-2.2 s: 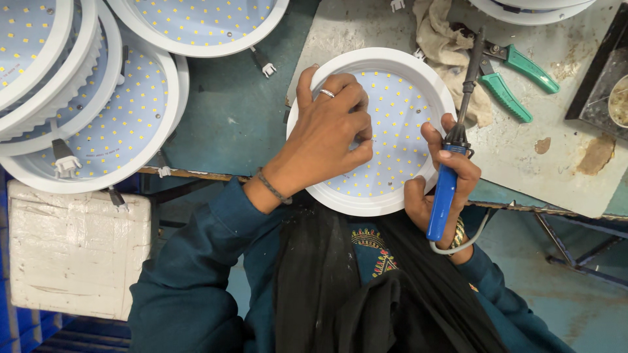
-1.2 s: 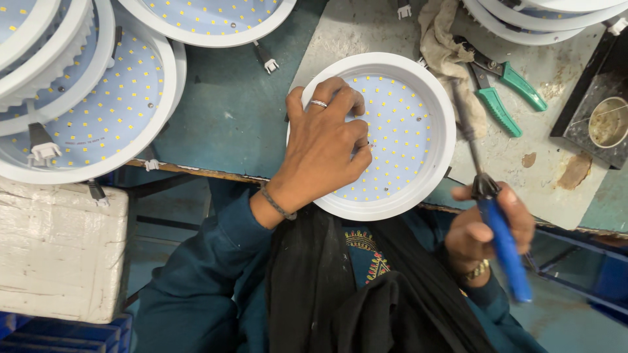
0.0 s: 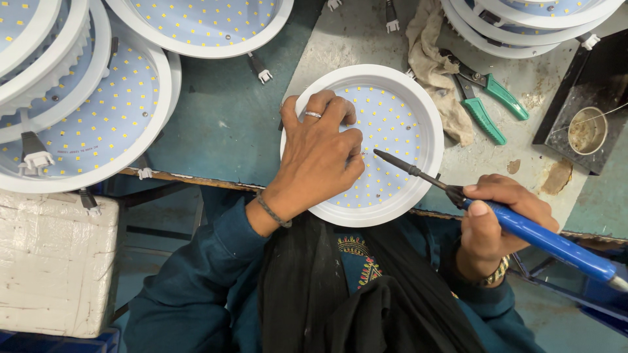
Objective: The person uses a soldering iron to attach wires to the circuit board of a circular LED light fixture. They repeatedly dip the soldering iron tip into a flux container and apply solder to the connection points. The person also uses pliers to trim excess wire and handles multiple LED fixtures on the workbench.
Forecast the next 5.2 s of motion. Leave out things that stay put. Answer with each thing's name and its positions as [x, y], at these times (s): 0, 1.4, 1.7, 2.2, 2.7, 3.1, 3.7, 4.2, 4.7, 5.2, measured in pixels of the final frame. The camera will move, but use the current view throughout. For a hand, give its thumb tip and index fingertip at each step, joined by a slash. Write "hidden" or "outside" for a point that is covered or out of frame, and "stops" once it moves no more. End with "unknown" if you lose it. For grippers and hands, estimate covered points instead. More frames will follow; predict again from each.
blue soldering iron: [469, 200] [448, 157] [453, 143] [483, 148] [486, 134] [494, 133] [501, 138] [517, 210] [481, 216] [473, 214]
round white LED fixture: [362, 145] [357, 132] [372, 136] [397, 142] [395, 150] [397, 148] [397, 150] [396, 150] [391, 146] [389, 146]
left hand: [360, 158]/[348, 159] [341, 141]/[348, 126] [360, 150]/[365, 142] [381, 153]/[384, 149] [395, 165]/[393, 165] [389, 162]/[385, 161] [388, 159]/[384, 159] [387, 154]/[382, 151] [383, 153]/[381, 145] [382, 151]/[380, 146]
right hand: [479, 205]/[477, 187] [389, 188]/[442, 157] [414, 176]/[444, 148] [440, 178]/[469, 160] [454, 166]/[473, 148] [460, 164]/[478, 144] [463, 164]/[485, 147] [521, 238]/[547, 216] [494, 223]/[498, 213] [484, 219]/[487, 206]

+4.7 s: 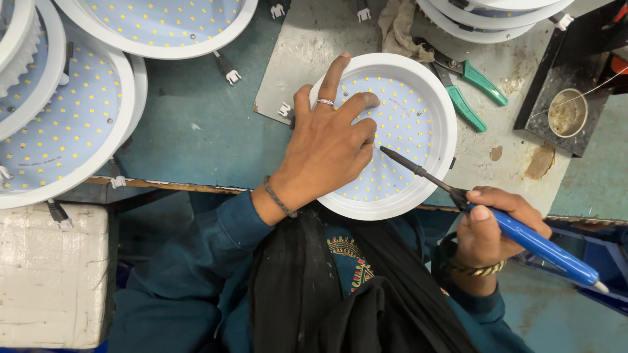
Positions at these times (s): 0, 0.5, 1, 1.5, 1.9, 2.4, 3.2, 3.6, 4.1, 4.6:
blue soldering iron: [469, 202] [461, 200] [474, 199] [455, 200] [479, 204] [462, 198] [465, 199] [464, 198] [471, 199] [464, 193]
right hand: [482, 208]/[486, 197] [472, 205]/[474, 191] [487, 206]/[484, 192] [463, 205]/[465, 194] [488, 207]/[489, 198] [471, 200]/[473, 194] [473, 202]/[477, 191] [469, 200]/[474, 192] [480, 203]/[482, 192] [481, 197]/[481, 189]

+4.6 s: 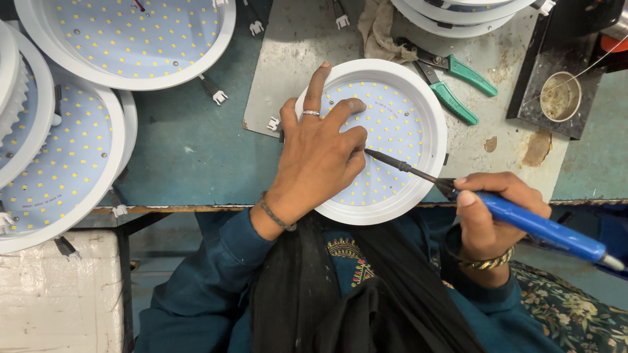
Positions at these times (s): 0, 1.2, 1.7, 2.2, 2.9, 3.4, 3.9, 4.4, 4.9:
blue soldering iron: [456, 190] outside outside [497, 196] [480, 181] [461, 188] [487, 183] [555, 184] outside
round white LED fixture: [366, 142] [386, 142] [387, 140] [363, 144] [359, 142] [357, 142] [358, 142] [359, 151] [427, 62]
left hand: [358, 153]/[357, 149] [358, 148]/[353, 145] [361, 146]/[356, 143] [357, 150]/[351, 144] [356, 148]/[353, 143] [355, 147]/[352, 143] [356, 146]/[355, 142] [322, 96]/[313, 61] unknown
right hand: [473, 193]/[473, 185] outside outside [532, 195]/[525, 192] [503, 180]/[496, 180] [484, 188]/[478, 183] [518, 182]/[512, 180] [597, 195]/[575, 182] outside

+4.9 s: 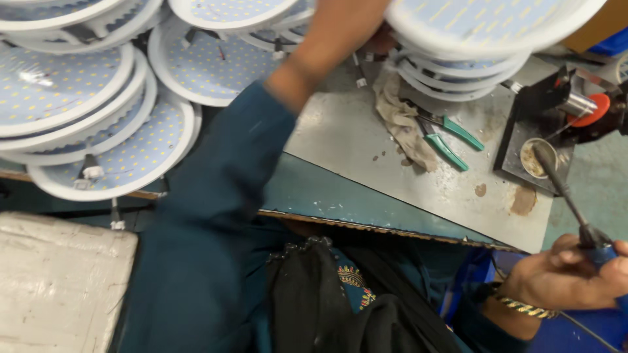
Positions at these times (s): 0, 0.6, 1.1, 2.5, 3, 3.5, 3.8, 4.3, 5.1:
blue soldering iron: [597, 247] [560, 230] [535, 220] [453, 206] [467, 213] [469, 210] [465, 212] [464, 202] [476, 188]
round white LED fixture: [414, 119] outside outside outside outside hidden hidden hidden hidden
round white LED fixture: [234, 6] [252, 1] [325, 82] [376, 190] [380, 191] [379, 183] [381, 185] [381, 185] [385, 188]
beige cloth rag: [402, 123] [402, 123] [402, 123] [401, 117] [396, 148] [384, 157] [386, 162] [331, 92] [331, 92]
right hand: [623, 274]/[598, 254] [592, 249]/[570, 232] [544, 247]/[551, 220] [425, 224]/[446, 207] [427, 222]/[455, 212] [426, 218]/[459, 211] [428, 220]/[456, 211] [428, 218]/[453, 204] [437, 212]/[465, 192]

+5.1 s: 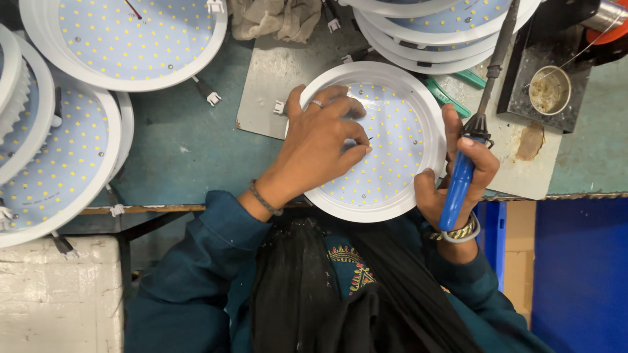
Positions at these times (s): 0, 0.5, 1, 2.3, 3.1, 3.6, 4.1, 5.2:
blue soldering iron: [474, 137] [473, 135] [535, 199] [474, 179] [472, 178] [482, 179] [493, 181] [401, 120]
round white LED fixture: [366, 142] [365, 142] [362, 142] [361, 143] [361, 144] [360, 144] [349, 145] [334, 130]
left hand: [367, 150]/[362, 147] [359, 154]/[357, 151] [356, 150]/[351, 151] [353, 151]/[348, 154] [355, 150]/[350, 153] [356, 152]/[349, 154] [345, 148]/[353, 141] [334, 80]/[340, 56]
right hand: [428, 169]/[461, 146] [429, 168]/[462, 144] [552, 229]/[573, 199] [493, 177]/[488, 172] [488, 174]/[483, 173] [511, 177]/[519, 168] [525, 183]/[512, 179] [399, 161]/[386, 129]

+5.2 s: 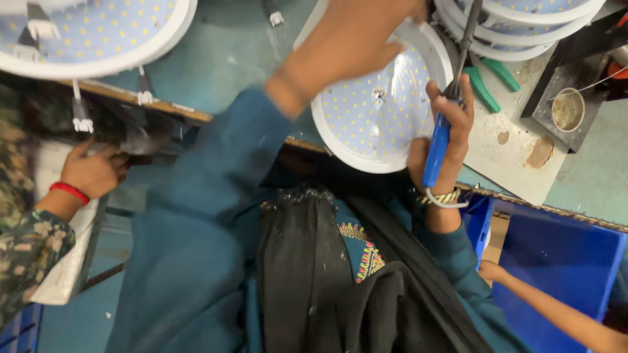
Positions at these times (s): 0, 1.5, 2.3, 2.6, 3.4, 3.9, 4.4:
blue soldering iron: [450, 100] [492, 122] [507, 136] [521, 169] [476, 180] [485, 185] [475, 180]
round white LED fixture: [382, 93] [398, 120] [408, 120] [405, 122] [398, 122] stops
left hand: [398, 45]/[414, 22] [394, 133]/[395, 133] [392, 130]/[393, 128] [394, 129]/[387, 130] [386, 133]/[384, 130] [382, 130]/[380, 130] [383, 126]/[381, 127]
right hand: [429, 142]/[439, 102] [445, 145]/[484, 120] [455, 150]/[500, 136] [513, 202]/[527, 175] [498, 181]/[484, 177] [512, 189]/[508, 182] [498, 181]/[486, 176]

